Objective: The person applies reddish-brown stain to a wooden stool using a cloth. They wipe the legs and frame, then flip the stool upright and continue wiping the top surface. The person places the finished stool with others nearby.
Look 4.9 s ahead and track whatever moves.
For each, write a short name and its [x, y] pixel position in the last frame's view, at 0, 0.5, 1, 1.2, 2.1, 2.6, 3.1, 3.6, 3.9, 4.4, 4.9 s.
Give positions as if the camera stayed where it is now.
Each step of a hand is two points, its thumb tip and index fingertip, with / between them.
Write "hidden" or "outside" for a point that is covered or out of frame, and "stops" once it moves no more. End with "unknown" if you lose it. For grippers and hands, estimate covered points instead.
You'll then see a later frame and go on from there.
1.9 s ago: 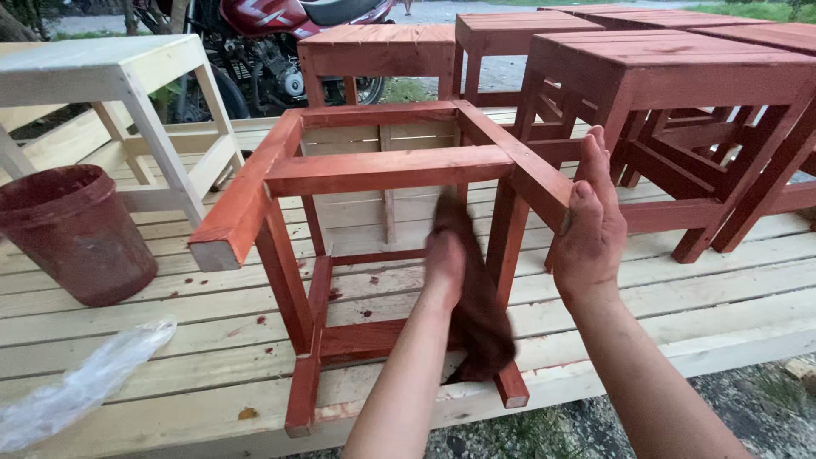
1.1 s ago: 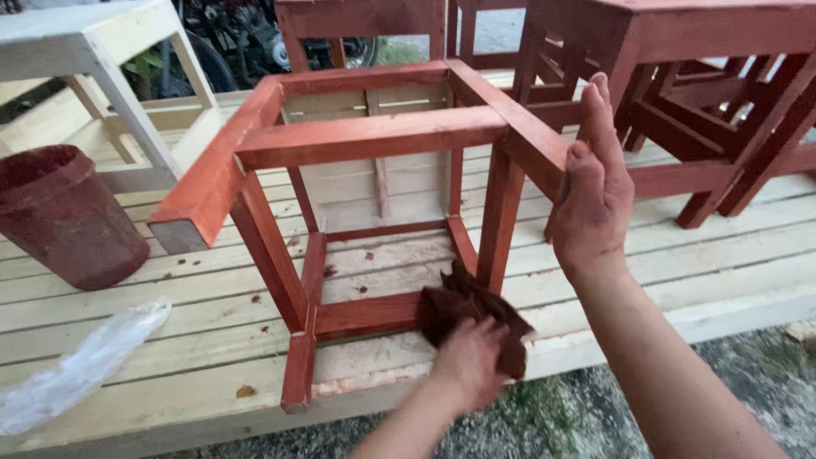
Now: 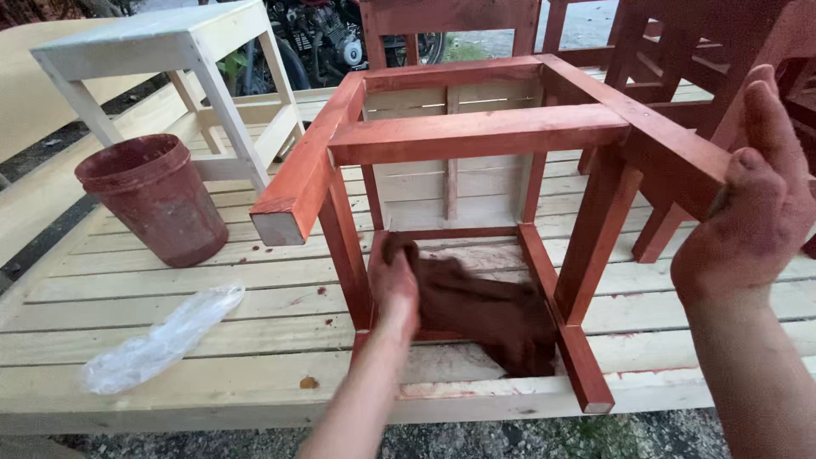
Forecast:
dark brown staining cloth: [472, 306] [471, 349] [475, 369] [480, 343] [393, 144] [390, 165] [384, 162] [376, 213] [386, 279] [433, 313] [392, 263]
left hand: [400, 240]/[390, 226] [429, 327]/[421, 327] [474, 296]/[464, 326] [480, 247]/[479, 283] [325, 59]/[392, 108] [288, 169]/[296, 193] [249, 224]/[262, 238] [266, 212]/[281, 220] [226, 247]/[242, 259] [184, 224]/[207, 234] [241, 208]/[256, 218]
right hand: [745, 165]/[755, 92] [697, 209]/[693, 166] [627, 302]/[634, 219] [573, 335]/[554, 236] [444, 51]/[432, 42] [397, 124]/[419, 107] [358, 150]/[377, 134] [356, 202]/[377, 192] [359, 270]/[390, 251] [429, 257]/[460, 231] [353, 259]/[367, 232]

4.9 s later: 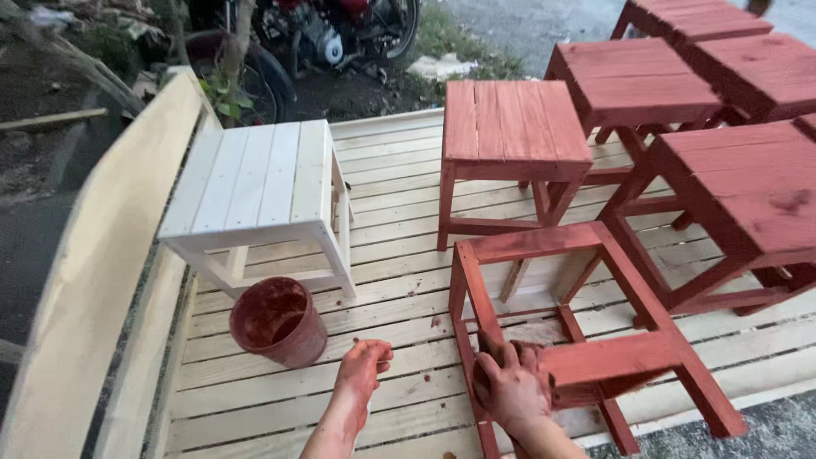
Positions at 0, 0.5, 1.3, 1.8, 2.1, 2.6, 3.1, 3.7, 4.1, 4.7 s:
dark brown staining cloth: [497, 376] [458, 265] [497, 339] [527, 458] [524, 393] [378, 285] [284, 197] [269, 187] stops
left hand: [380, 348]/[388, 350] [372, 334]/[379, 338] [376, 354]/[387, 355] [394, 375]/[401, 379] [407, 333]/[411, 333] [378, 258]/[382, 247] [270, 177]/[268, 185] [397, 245]/[400, 254] [422, 265]/[424, 279] [422, 278]/[454, 311]
right hand: [476, 382]/[477, 357] [452, 273]/[450, 254] [473, 342]/[468, 325] outside/[506, 436] [499, 379]/[515, 351] [385, 248]/[388, 230] [388, 228]/[394, 223] [540, 269]/[522, 287] [583, 260]/[553, 275] [585, 268]/[565, 258]

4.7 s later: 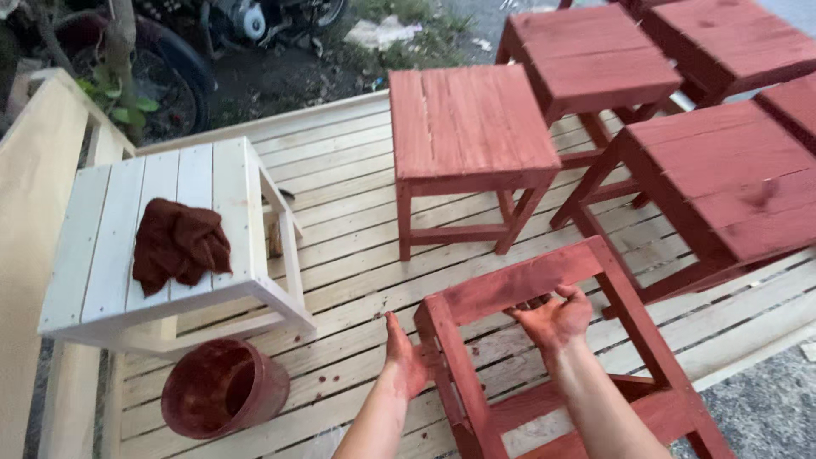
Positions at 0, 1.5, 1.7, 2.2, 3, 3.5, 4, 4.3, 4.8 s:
red-stained wooden stool: [548, 363] [496, 397] [496, 396] [489, 389] [504, 387] [491, 367] [485, 341] [525, 296] [551, 276]
left hand: [387, 306]/[425, 330] [352, 296]/[353, 302] [354, 318]/[352, 321] [321, 340]/[337, 337] [362, 318]/[356, 323] [342, 326]/[380, 346] [341, 306]/[402, 330] [387, 258]/[442, 275] [423, 241]/[460, 276]
right hand: [559, 284]/[536, 268] [653, 449]/[582, 391] [653, 451]/[585, 405] [707, 399]/[627, 370] [663, 296]/[623, 303] [610, 286]/[564, 325] [594, 264]/[549, 318] [640, 236]/[583, 283] [643, 222]/[609, 266]

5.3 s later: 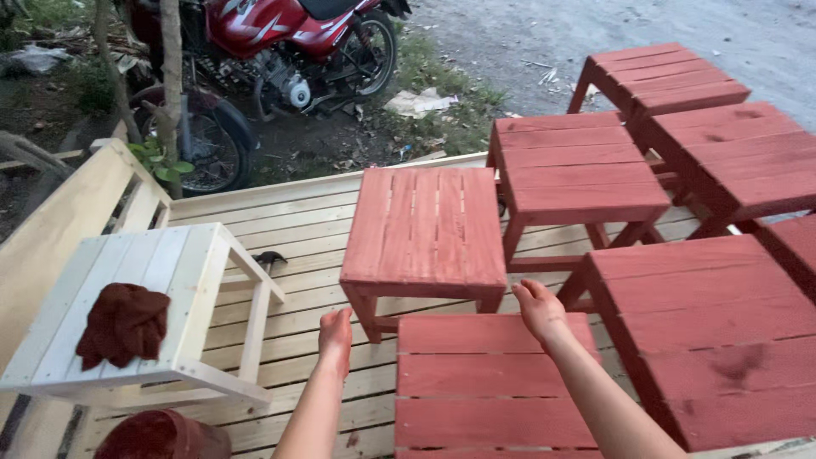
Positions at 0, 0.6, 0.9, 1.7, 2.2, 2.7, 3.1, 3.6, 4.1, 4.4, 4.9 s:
red-stained wooden stool: [495, 393] [495, 393] [495, 393] [495, 393] [495, 393] [495, 393] [495, 393] [495, 393] [498, 377] [521, 337] [512, 338]
lighter red-stained wooden stool: [427, 240] [432, 246] [421, 250] [308, 274] [301, 275] stops
left hand: [349, 296]/[346, 313] [368, 248]/[381, 260] [361, 259]/[366, 275] [245, 306]/[228, 329] [316, 356]/[296, 359] outside outside outside outside [406, 447]/[448, 425] [392, 448]/[403, 441]
right hand: [515, 283]/[521, 276] [501, 283]/[520, 283] [489, 279]/[505, 282] [404, 276]/[428, 259] [571, 302]/[573, 290] [670, 446]/[639, 455] outside outside outside [598, 434]/[566, 411] [574, 441]/[561, 435]

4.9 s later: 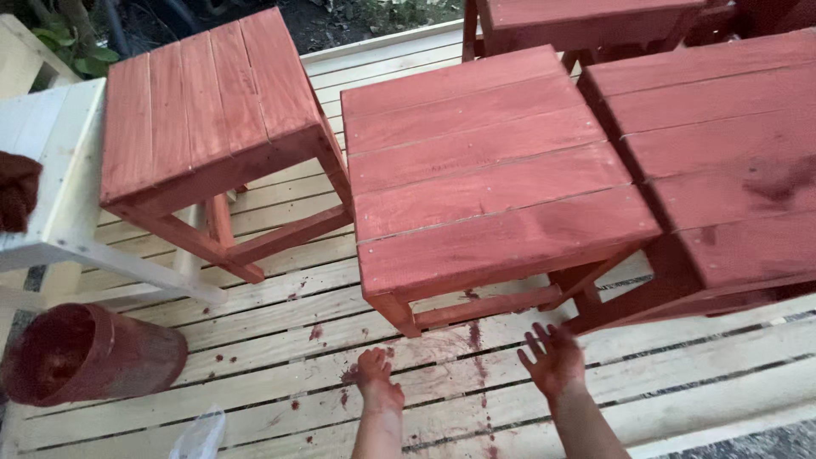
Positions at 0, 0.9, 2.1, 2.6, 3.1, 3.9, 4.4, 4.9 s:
dark brown staining cloth: [17, 190] [17, 190] [21, 199] [136, 210] [335, 341] [534, 305] [471, 309] [428, 322]
left hand: [361, 342]/[378, 337] [280, 288]/[295, 280] [92, 189]/outside [127, 217]/[118, 196] [315, 338]/[336, 311] [381, 337]/[387, 329] [379, 347]/[388, 342] [384, 365]/[393, 360]
right hand: [561, 325]/[548, 323] [497, 261]/[469, 262] [209, 217]/[203, 223] [230, 233]/[230, 227] [337, 324]/[332, 312] [528, 298]/[544, 271] [485, 328]/[466, 289] [424, 332]/[426, 292]

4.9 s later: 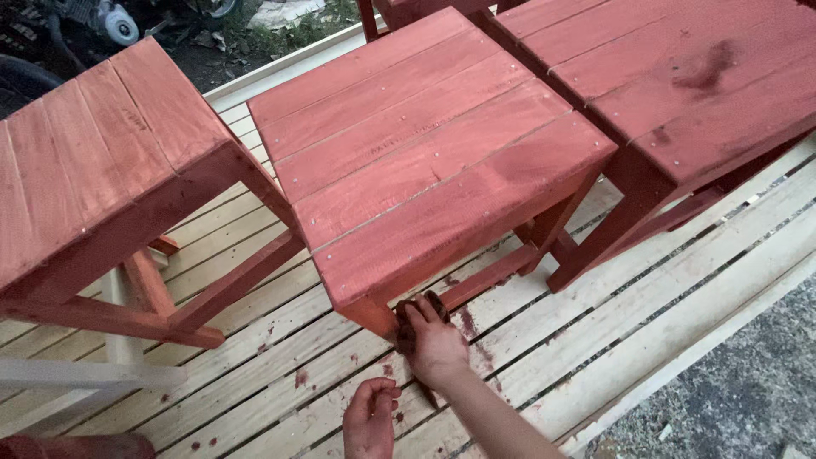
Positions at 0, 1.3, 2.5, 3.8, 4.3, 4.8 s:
red-stained wooden stool: [427, 172] [427, 172] [405, 225] [376, 248] [328, 239] [313, 241]
dark brown staining cloth: [418, 325] [464, 400] [514, 265] [532, 323] [533, 346] [525, 336]
left hand: [387, 386]/[394, 377] [401, 448]/[399, 428] [434, 327]/[422, 305] [437, 353]/[423, 335] [441, 332]/[421, 282] [427, 335]/[413, 281]
right hand: [418, 336]/[406, 295] [484, 367]/[488, 343] [501, 254]/[497, 228] [530, 302]/[515, 281] [528, 323]/[491, 292] [499, 321]/[472, 297]

